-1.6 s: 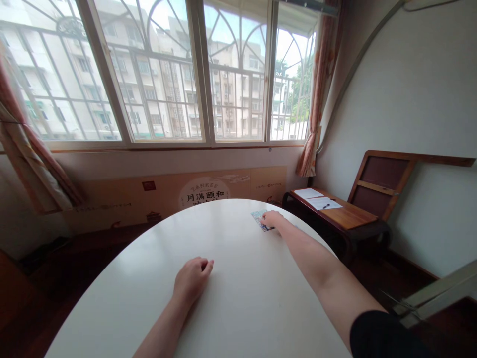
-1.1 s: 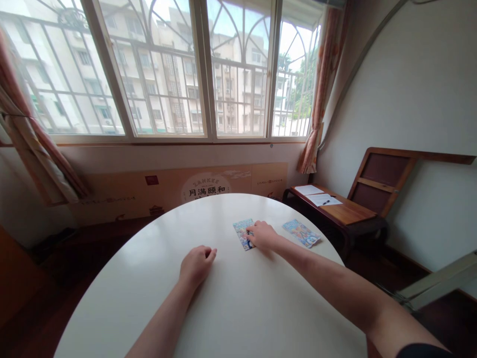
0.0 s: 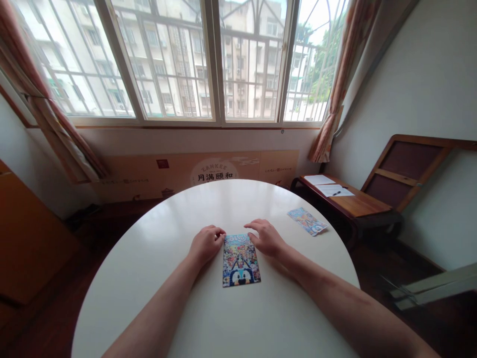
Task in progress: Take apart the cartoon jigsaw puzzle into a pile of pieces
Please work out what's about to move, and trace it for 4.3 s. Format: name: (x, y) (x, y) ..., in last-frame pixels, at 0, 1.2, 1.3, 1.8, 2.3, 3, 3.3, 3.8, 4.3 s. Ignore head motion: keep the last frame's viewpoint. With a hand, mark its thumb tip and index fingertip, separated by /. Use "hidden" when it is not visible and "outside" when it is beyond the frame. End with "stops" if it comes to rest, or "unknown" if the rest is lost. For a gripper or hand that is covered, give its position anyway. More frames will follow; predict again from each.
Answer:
cartoon jigsaw puzzle: (241, 260) (250, 274) (250, 274) (253, 276) (249, 267) (242, 265) stops
cartoon picture sheet in plastic sleeve: (307, 221) (307, 221) (307, 221) (304, 219) (306, 222) (297, 220) (267, 285) (257, 344) (257, 344)
left hand: (223, 235)/(226, 237) (230, 251)/(230, 250) (232, 247)/(230, 248) (267, 289)/(265, 251) (262, 278)/(260, 245) (236, 239)/(234, 225) (228, 229)/(225, 240) (219, 222)/(221, 236) (227, 220)/(224, 237)
right hand: (249, 234)/(243, 228) (245, 249)/(238, 245) (254, 234)/(249, 227) (300, 217)/(303, 206) (301, 219)/(304, 209) (299, 211)/(300, 198) (259, 258)/(244, 243) (246, 270)/(233, 265) (243, 292)/(236, 284)

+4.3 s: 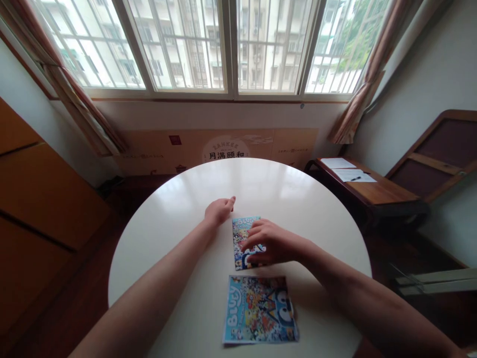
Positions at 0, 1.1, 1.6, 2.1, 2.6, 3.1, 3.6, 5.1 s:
small jigsaw piece: hidden hidden (238, 224) (238, 223) (234, 218) (231, 215) hidden hidden
left hand: (235, 197)/(231, 213) (241, 227)/(241, 224) (237, 224)/(237, 225) (236, 224)/(237, 223) (233, 217)/(235, 218) (235, 214)/(237, 216) (241, 222)/(241, 223) (240, 222)/(242, 222)
right hand: (248, 263)/(242, 256) (253, 230)/(244, 224) (251, 237)/(243, 223) (251, 237)/(242, 224) (251, 237)/(242, 223) (253, 234)/(250, 221) stops

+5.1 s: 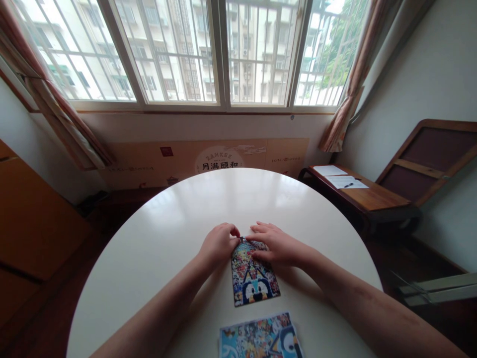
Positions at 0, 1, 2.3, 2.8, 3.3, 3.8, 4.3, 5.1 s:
small jigsaw piece: (242, 239) (222, 234) (222, 234) (222, 234) (222, 234) hidden hidden hidden
small jigsaw piece: hidden (245, 239) (245, 238) (219, 223) (218, 229) stops
left hand: (237, 239)/(239, 239) (218, 224)/(220, 223) (242, 241)/(243, 239) (219, 223)/(218, 222) (215, 228)/(213, 228) (250, 243)/(248, 240) stops
right hand: (252, 257)/(245, 240) (252, 250)/(245, 233) (257, 250)/(250, 241) (256, 251)/(249, 243) (254, 250)/(247, 240) (259, 250)/(258, 243) (260, 241)/(257, 238) (259, 237)/(258, 237)

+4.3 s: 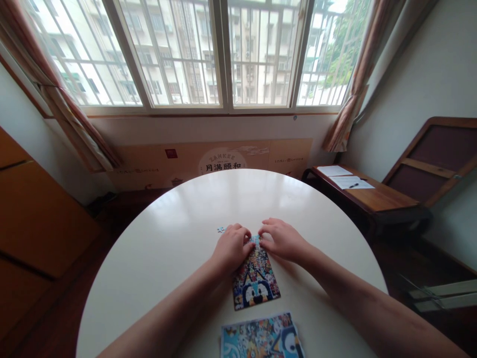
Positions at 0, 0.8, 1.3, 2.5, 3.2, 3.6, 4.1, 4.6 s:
small jigsaw piece: (253, 240) (252, 239) (252, 239) (224, 229) hidden hidden hidden hidden
small jigsaw piece: (258, 240) (258, 238) (259, 238) (259, 241) (259, 240) (257, 239) (250, 231) (222, 228)
left hand: (253, 244)/(251, 240) (252, 241)/(252, 238) (250, 239)/(253, 239) (222, 222)/(221, 230) (246, 235)/(248, 236) (254, 240)/(256, 241) (245, 231)/(248, 234) (219, 226)/(219, 231)
right hand: (261, 241)/(259, 239) (260, 237)/(260, 237) (261, 237)/(261, 238) (262, 240)/(261, 241) (261, 239)/(259, 240) (259, 238)/(258, 240) (261, 241)/(257, 227) (263, 241)/(259, 229)

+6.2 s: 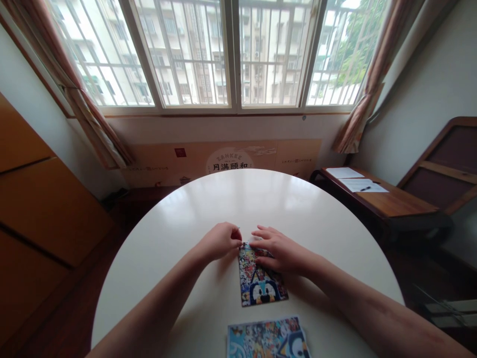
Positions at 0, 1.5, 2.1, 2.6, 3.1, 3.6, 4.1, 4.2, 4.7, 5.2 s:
small jigsaw piece: (248, 247) (249, 245) (248, 244) (226, 227) hidden hidden hidden hidden hidden hidden
small jigsaw piece: hidden hidden hidden (253, 245) (253, 245) (255, 243) (256, 243) (257, 244) (233, 220) (229, 228)
left hand: (240, 244)/(241, 247) (246, 244)/(248, 245) (246, 242)/(249, 243) (225, 227)/(226, 228) (225, 222)/(228, 222) (252, 246)/(253, 245) (252, 247)/(253, 244) (251, 247)/(254, 245) (230, 221)/(232, 221) (225, 221)/(224, 223)
right hand: (259, 263)/(248, 249) (261, 260)/(256, 250) (261, 260)/(256, 249) (261, 261)/(256, 251) (264, 254)/(259, 248) (268, 255)/(260, 248) stops

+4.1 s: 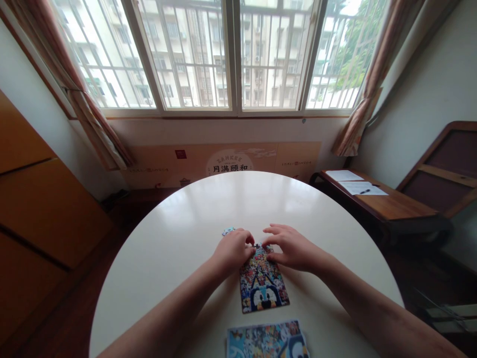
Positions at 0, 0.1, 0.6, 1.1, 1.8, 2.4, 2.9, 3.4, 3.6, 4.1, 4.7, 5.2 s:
small jigsaw piece: (256, 246) (257, 246) (233, 222) (229, 230) hidden hidden hidden hidden hidden hidden hidden hidden
small jigsaw piece: hidden hidden hidden (260, 247) (260, 246) (260, 245) (259, 247) (258, 247) (257, 246) (250, 235) (227, 231) hidden
small jigsaw piece: hidden hidden hidden hidden (265, 246) (264, 245) (265, 246) (264, 246) (264, 247) (265, 235) (261, 240) (258, 236)
left hand: (252, 249)/(253, 246) (251, 249)/(254, 247) (231, 224)/(232, 223) (225, 223)/(224, 225) (256, 246)/(259, 244) (255, 248)/(258, 243) (255, 246)/(259, 244) (255, 244)/(259, 243) (255, 243)/(259, 242) (250, 232)/(250, 231) (226, 229)/(228, 229) (253, 239)/(258, 235)
right hand: (270, 257)/(262, 250) (270, 258)/(262, 249) (270, 259)/(262, 252) (269, 258)/(262, 251) (267, 250)/(263, 248) (267, 248)/(264, 247) (269, 244)/(264, 245) (268, 244)/(265, 247) (269, 244)/(265, 247) (270, 235)/(267, 236) (267, 240)/(261, 241) (261, 236)/(258, 236)

